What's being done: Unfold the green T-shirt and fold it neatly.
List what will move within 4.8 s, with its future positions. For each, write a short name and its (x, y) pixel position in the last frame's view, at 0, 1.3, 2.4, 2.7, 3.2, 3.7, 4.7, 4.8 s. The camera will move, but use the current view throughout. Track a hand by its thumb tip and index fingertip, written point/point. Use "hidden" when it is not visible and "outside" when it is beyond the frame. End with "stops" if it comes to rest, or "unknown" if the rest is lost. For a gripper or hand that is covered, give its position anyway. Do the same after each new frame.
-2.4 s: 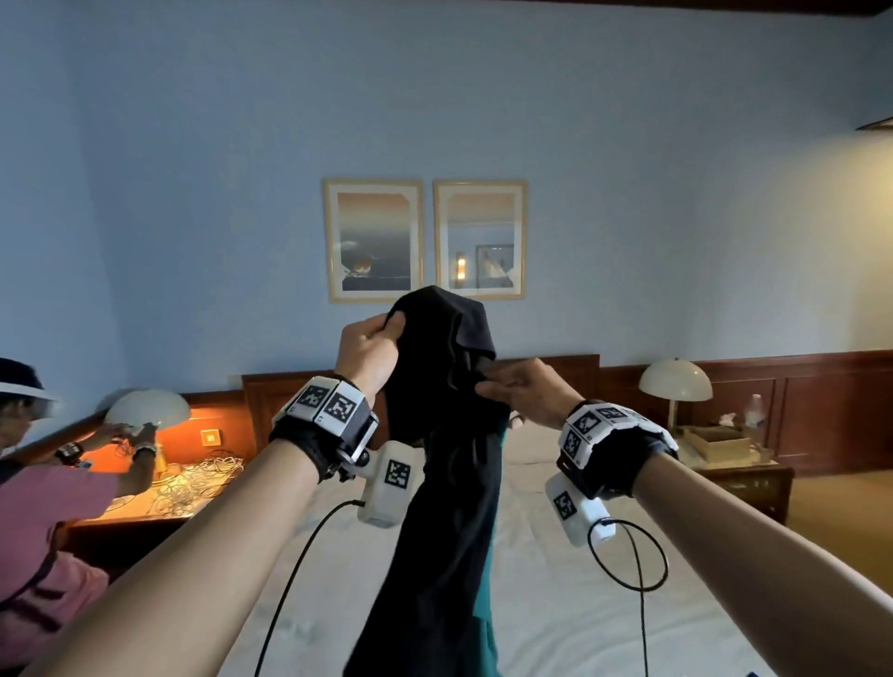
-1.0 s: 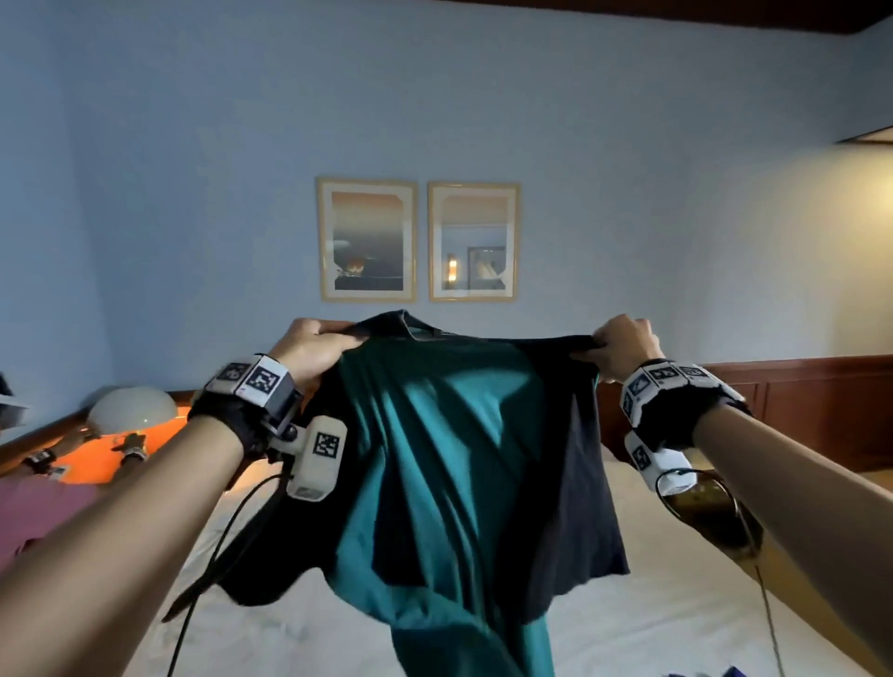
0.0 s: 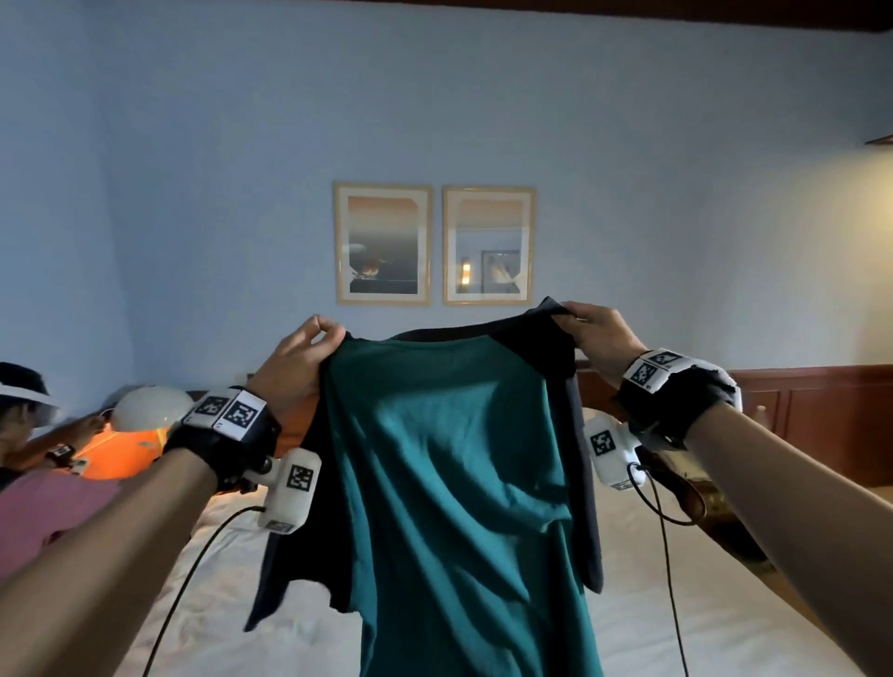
green T-shirt with black sleeves: (453, 516) (488, 538) (480, 552) (458, 551) (498, 587) (449, 622) outside outside
left hand: (346, 335)/(348, 340) (407, 442)/(409, 416) (364, 360)/(375, 369) (367, 378)/(361, 388) (337, 426)/(330, 441) (288, 474)/(293, 476) outside outside
right hand: (553, 317)/(540, 311) (568, 317)/(563, 337) (579, 332)/(575, 348) (578, 368)/(580, 373) (582, 371)/(587, 393) (543, 483)/(541, 508) outside outside

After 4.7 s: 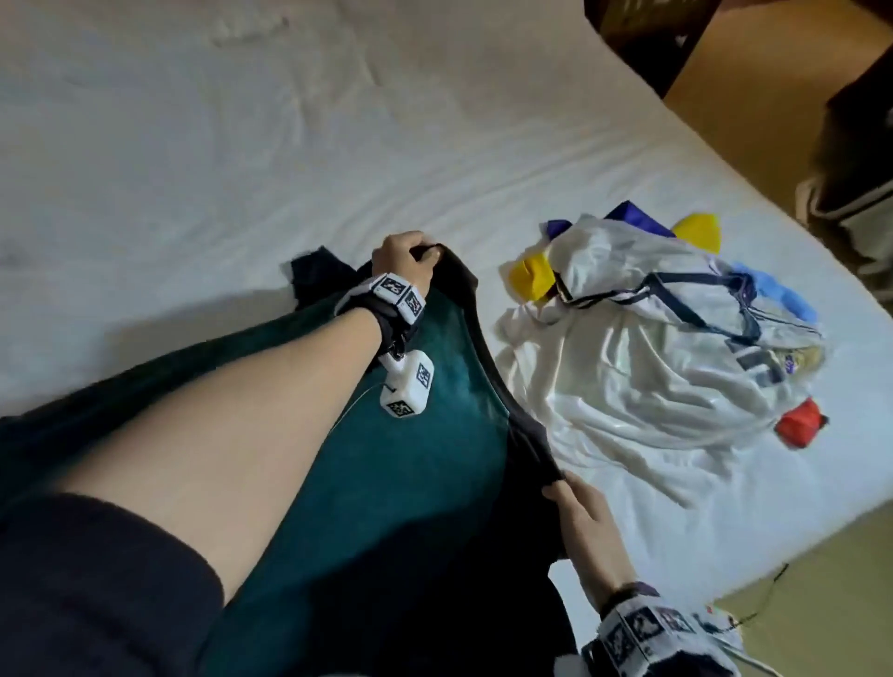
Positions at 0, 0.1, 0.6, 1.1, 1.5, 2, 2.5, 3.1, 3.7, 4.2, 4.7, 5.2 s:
green T-shirt with black sleeves: (342, 523) (369, 526) (396, 473) (362, 443) (339, 401) (345, 380) (342, 386) (351, 387) (286, 441) (266, 442) (293, 432) (259, 463)
white jersey with navy trim: (659, 356) (659, 356) (659, 356) (699, 352) (683, 314) stops
left hand: (435, 252)/(436, 251) (457, 286)/(458, 287) (498, 291)/(499, 292) (399, 278)/(406, 268) (362, 264)/(364, 263) (382, 256)/(369, 219) (353, 200)/(312, 198) (326, 209)/(318, 206) (115, 388)/(114, 383) (52, 392)/(40, 393) outside (40, 571)/(37, 569)
right hand: (547, 491)/(542, 502) (552, 486)/(556, 502) (588, 403)/(588, 399) (597, 329)/(594, 316) (443, 283)/(443, 266) (427, 269)/(436, 241) (420, 223)/(431, 230) (414, 217)/(421, 214) (200, 339)/(210, 322) (176, 337)/(178, 333) (133, 399)/(127, 377) outside/(116, 653)

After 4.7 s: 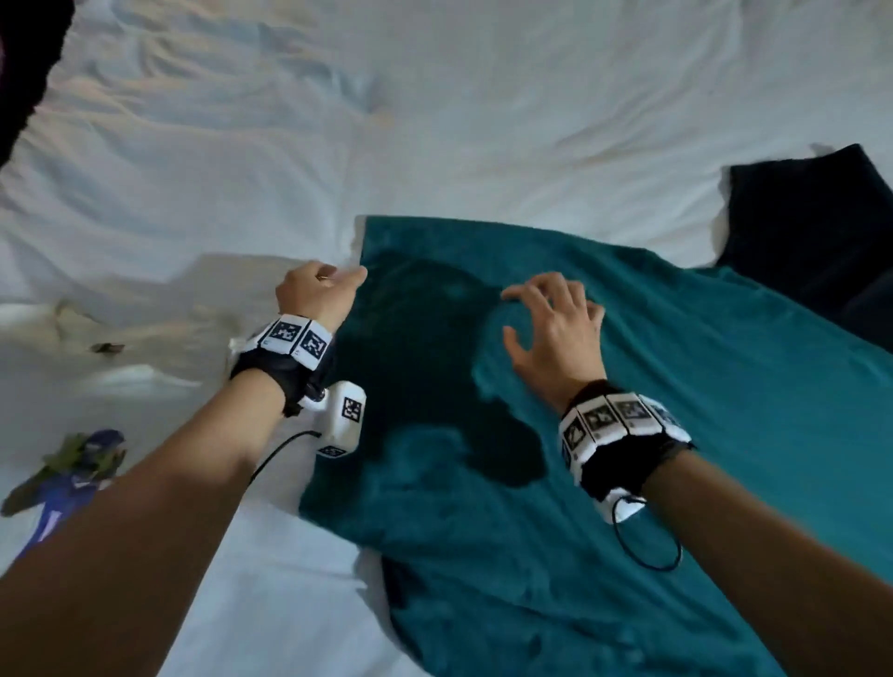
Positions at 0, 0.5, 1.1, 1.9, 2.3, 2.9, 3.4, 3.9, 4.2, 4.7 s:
green T-shirt with black sleeves: (670, 461) (663, 502) (675, 560) (672, 555) (674, 547) (625, 503) (654, 528) (666, 544) (667, 540) (656, 523)
left hand: (361, 264)/(341, 280) (366, 481)/(361, 475) (335, 561)/(337, 541) (291, 652)/outside (285, 656)/outside outside outside outside outside outside/(809, 564)
right hand: (505, 333)/(505, 302) (434, 672)/(420, 614) outside outside outside outside outside outside outside outside

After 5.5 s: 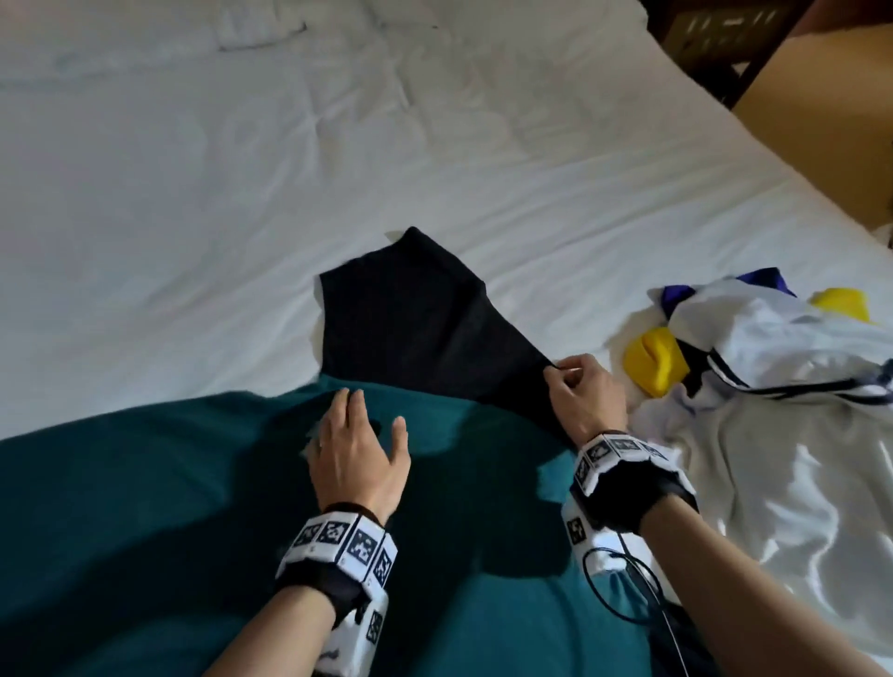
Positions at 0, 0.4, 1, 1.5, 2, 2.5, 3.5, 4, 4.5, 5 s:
green T-shirt with black sleeves: (265, 558) (349, 537) (324, 538) (262, 591) (257, 597) (285, 556) outside outside outside outside
left hand: (396, 416)/(355, 386) (348, 289)/(330, 306) (339, 293)/(328, 299) (171, 408)/(165, 406) (14, 444)/(7, 443) outside outside outside outside outside
right hand: (549, 367)/(554, 370) (444, 284)/(465, 294) (448, 277)/(466, 244) (235, 389)/(248, 384) (206, 386)/(212, 378) (148, 525)/(172, 456) outside outside outside outside

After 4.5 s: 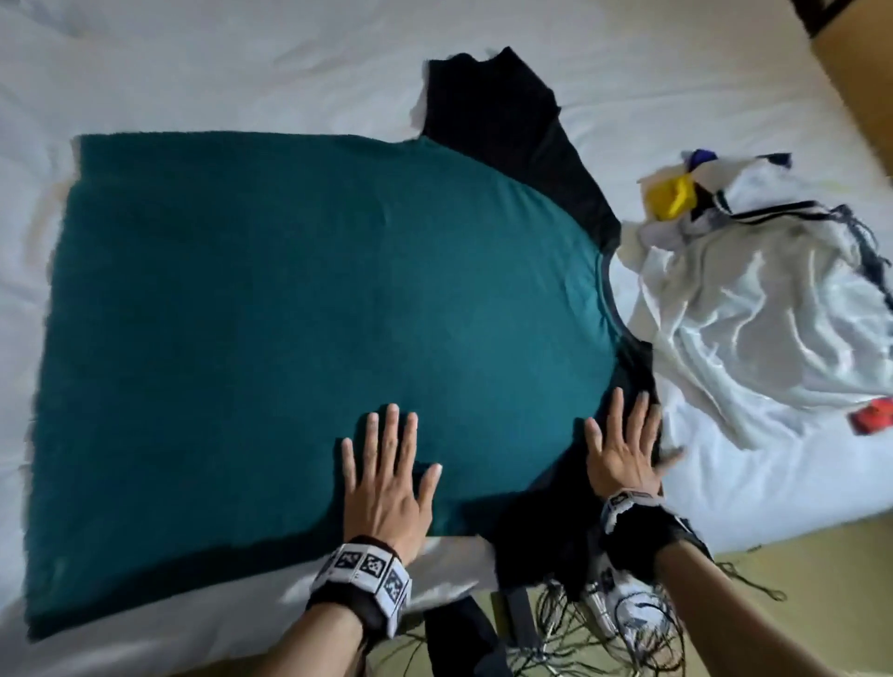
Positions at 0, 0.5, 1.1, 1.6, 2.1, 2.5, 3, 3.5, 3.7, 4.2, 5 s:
green T-shirt with black sleeves: (349, 335) (350, 329) (345, 330) (360, 291) (361, 284) (357, 277) (358, 277) (355, 279) (342, 283) (348, 285) (379, 272)
left hand: (433, 463)/(408, 426) (433, 477)/(398, 432) (408, 510)/(425, 471) (421, 375)/(408, 369) (405, 356)/(396, 346) (233, 476)/(262, 418) (62, 390)/(52, 386) (48, 388)/(39, 401) (95, 384)/(44, 367) (140, 418)/(111, 386) (524, 345)/(515, 307)
right hand: (591, 421)/(621, 396) (560, 484)/(587, 446) (584, 547)/(550, 488) (568, 345)/(560, 346) (531, 345)/(530, 303) (377, 430)/(351, 379) (324, 354)/(328, 346) (327, 343)/(332, 339) (290, 397)/(291, 337) (430, 384)/(462, 345) (559, 395)/(558, 361)

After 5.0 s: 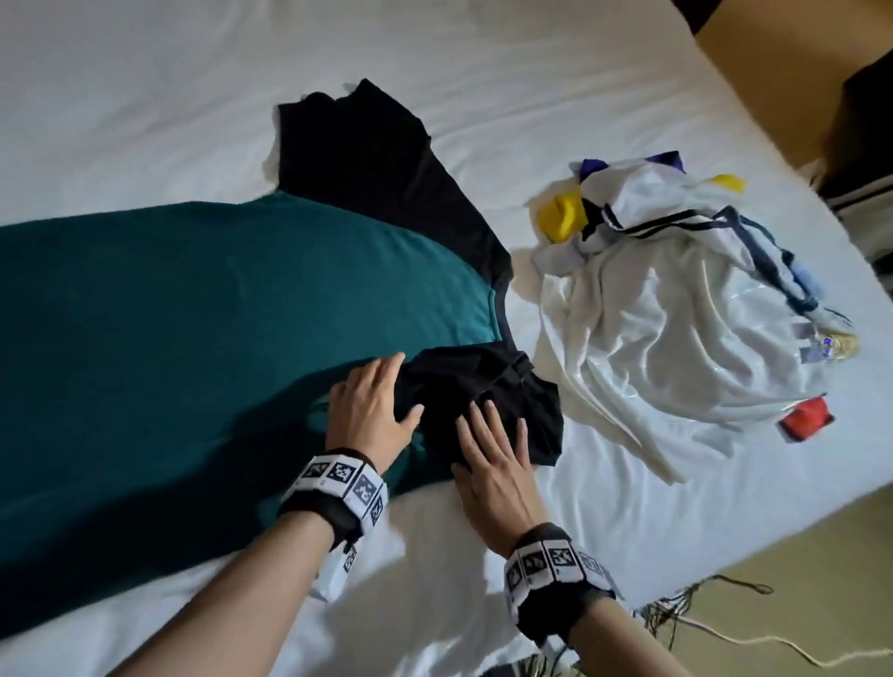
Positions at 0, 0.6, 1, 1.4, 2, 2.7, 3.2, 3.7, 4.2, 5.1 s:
green T-shirt with black sleeves: (223, 363) (241, 361) (238, 362) (237, 357) (242, 352) (239, 349) (225, 354) (223, 353) (227, 360) (229, 367)
left hand: (415, 410)/(401, 367) (468, 420)/(448, 391) (395, 278)/(386, 283) (393, 324)/(370, 340) (386, 307)/(386, 305) (350, 311)/(351, 301) (347, 296)/(325, 291) (351, 301)/(354, 294) (370, 446)/(383, 439) (380, 430)/(362, 392)
right hand: (458, 462)/(458, 420) (514, 437)/(537, 418) (516, 441)/(535, 429) (532, 425)/(541, 435) (555, 390)/(552, 396) (568, 442)/(563, 422) (447, 306)/(451, 275) (445, 266)/(443, 259) (507, 426)/(481, 419) (404, 434)/(412, 381)

